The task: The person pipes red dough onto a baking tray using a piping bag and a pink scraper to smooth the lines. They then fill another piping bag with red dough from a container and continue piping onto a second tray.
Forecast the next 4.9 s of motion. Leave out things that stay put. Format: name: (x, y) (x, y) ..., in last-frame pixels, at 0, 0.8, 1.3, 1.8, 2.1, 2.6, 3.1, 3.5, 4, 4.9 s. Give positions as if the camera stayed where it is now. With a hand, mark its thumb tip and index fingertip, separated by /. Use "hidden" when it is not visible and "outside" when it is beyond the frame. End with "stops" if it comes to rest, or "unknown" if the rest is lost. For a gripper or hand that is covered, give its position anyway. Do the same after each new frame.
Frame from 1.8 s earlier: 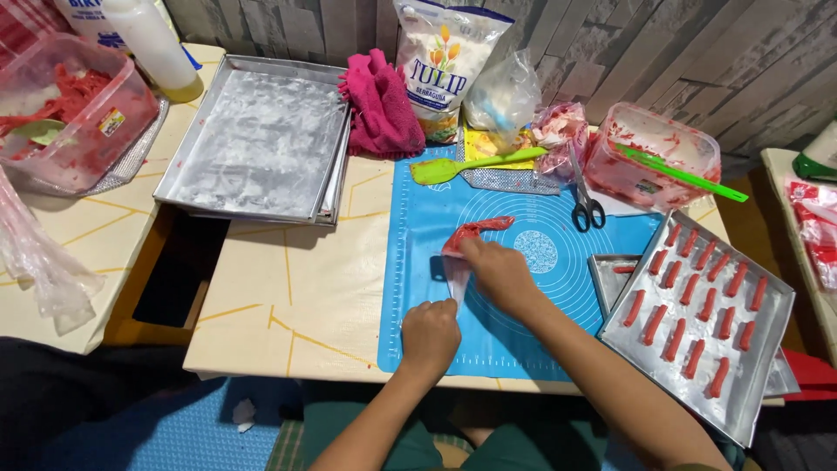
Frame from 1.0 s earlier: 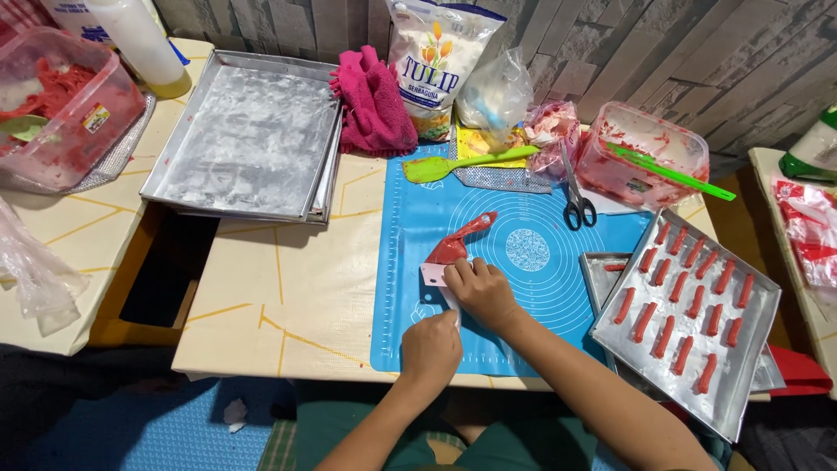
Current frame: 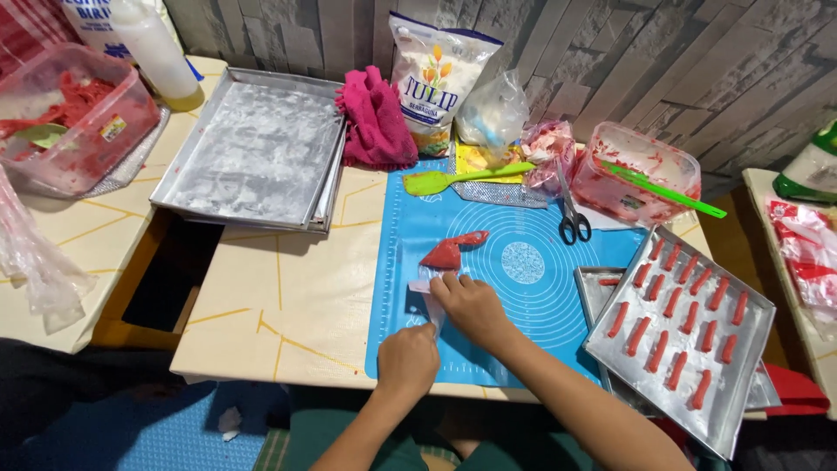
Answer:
piping bag with red dough: (441, 259) (438, 255) (427, 262) (424, 262) (423, 264) (427, 264) (427, 264) (427, 264) (444, 229) (476, 232)
pink plastic scraper: (426, 287) (412, 269) (400, 281) (400, 288) (514, 233) (521, 235) (555, 245) stops
left hand: (424, 340)/(428, 345) (418, 334)/(424, 339) (429, 347)/(433, 359) (427, 357)/(430, 365) (401, 341)/(391, 361) (400, 308)/(380, 289) (396, 322)/(387, 284) (419, 291)/(392, 264) (458, 242)/(441, 220) (484, 250)/(484, 232)
right hand: (451, 283)/(444, 289) (444, 269)/(440, 283) (424, 275)/(429, 285) (428, 274)/(428, 282) (506, 239)/(533, 205) (495, 247)/(491, 242) (474, 271)/(472, 269) (473, 242)/(458, 210) (485, 208)/(491, 186) (482, 200)/(484, 204)

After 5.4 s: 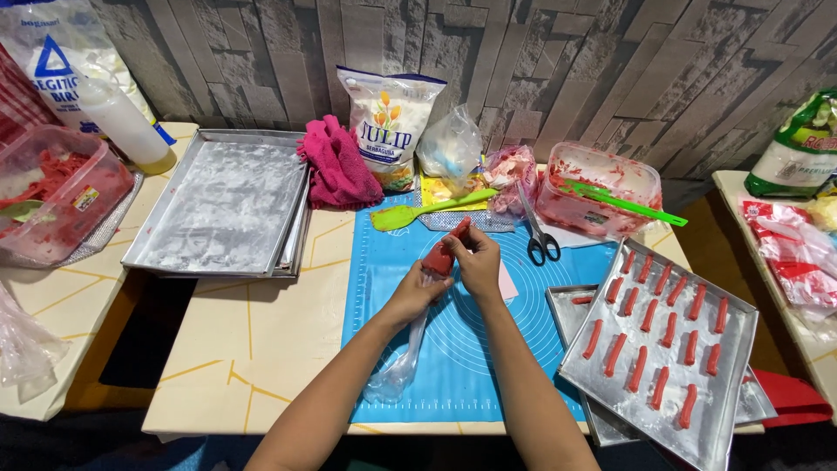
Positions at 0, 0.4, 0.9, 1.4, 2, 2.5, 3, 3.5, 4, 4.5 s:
piping bag with red dough: (437, 262) (438, 261) (436, 255) (448, 257) (457, 260) (454, 266) (452, 264) (451, 251) (451, 249) (460, 255)
left hand: (451, 280)/(440, 266) (437, 277)/(445, 274) (428, 287)/(432, 303) (432, 284)/(432, 301) (440, 296)/(437, 311) (443, 301)/(441, 311) (444, 269)/(443, 294) (435, 267)/(435, 290) (431, 277)/(445, 272) (433, 284)/(439, 295)
right hand: (440, 236)/(445, 242) (450, 228)/(445, 238) (412, 257)/(419, 244) (425, 250)/(432, 243) (437, 242)/(445, 263) (456, 234)/(454, 259) (480, 226)/(456, 237) (431, 264)/(430, 236) (432, 257)/(434, 236) (446, 270)/(451, 256)

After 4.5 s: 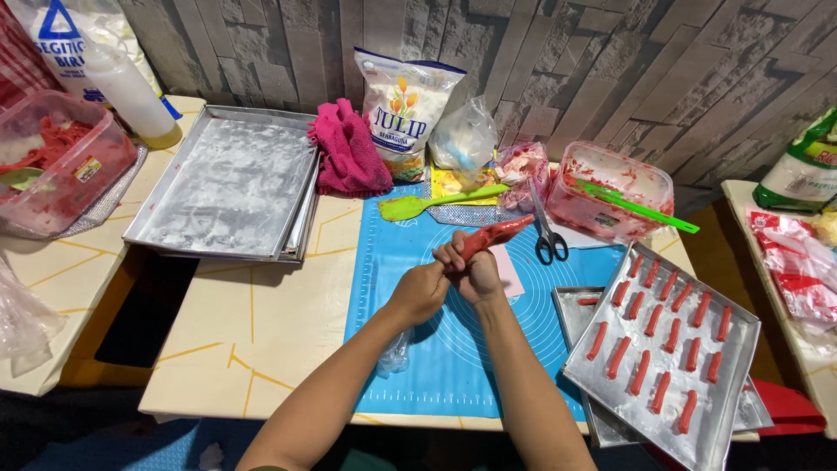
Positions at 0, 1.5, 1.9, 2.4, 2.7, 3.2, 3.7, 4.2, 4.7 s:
piping bag with red dough: (471, 247) (472, 260) (470, 259) (465, 251) (468, 250) (467, 254) (504, 242) (455, 228) (452, 216)
left hand: (441, 275)/(446, 287) (454, 286)/(457, 287) (453, 284)/(461, 286) (450, 258)/(452, 280) (456, 270)/(452, 282) (452, 266)/(458, 263) (425, 255)/(428, 260) (400, 264)/(419, 247) (353, 228)/(355, 213)
right hand: (455, 262)/(462, 248) (471, 227)/(477, 240) (495, 219)/(479, 230) (479, 224)/(467, 222) (482, 220)/(472, 218) (476, 228)/(476, 217) (508, 223)/(546, 201) (476, 227)/(488, 198) (474, 253)/(498, 221)

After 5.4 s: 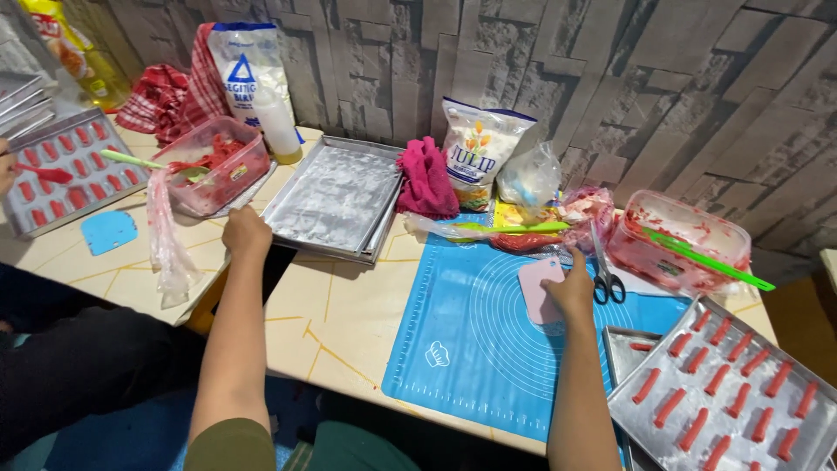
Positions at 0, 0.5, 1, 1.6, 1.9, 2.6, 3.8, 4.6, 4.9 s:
pink plastic scraper: (541, 289) (555, 270) (590, 254) (582, 256) (534, 265) (454, 297) (441, 274) stops
floured empty metal baking tray: (335, 195) (335, 185) (403, 276) (472, 332) stops
left hand: (260, 219)/(251, 216) (264, 219)/(265, 211) (309, 326)/(316, 331) (378, 433)/(382, 417) (359, 418)/(350, 411) (338, 417)/(335, 413) (421, 385)/(401, 333) stops
right hand: (542, 282)/(571, 248) (561, 265)/(569, 249) (599, 254)/(609, 249) (594, 254)/(600, 250) (545, 257)/(550, 252) (460, 289)/(473, 283) (450, 268)/(451, 274) stops

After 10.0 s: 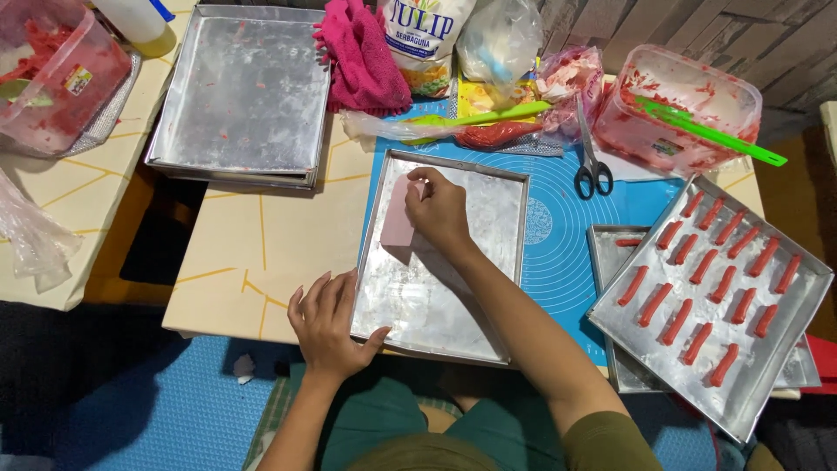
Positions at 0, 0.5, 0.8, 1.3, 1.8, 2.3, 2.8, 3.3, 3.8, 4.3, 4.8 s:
pink plastic scraper: (399, 212) (389, 214) (390, 231) (385, 257) (383, 257) (384, 262) (407, 227) (424, 203) (393, 223) (412, 219) (427, 178)
left hand: (394, 328)/(356, 276) (401, 340)/(358, 276) (410, 351)/(354, 275) (412, 353)/(355, 276) (411, 353)/(355, 274) (410, 353)/(355, 274) (410, 350)/(355, 274) stops
right hand: (413, 188)/(411, 178) (404, 194)/(399, 185) (401, 205)/(393, 197) (390, 244)/(387, 233) (392, 252)/(391, 241) (388, 262)/(388, 247) (415, 222)/(415, 204) (447, 206)/(429, 196) (408, 236)/(386, 236) (425, 233)/(403, 233) (455, 172)/(431, 172)

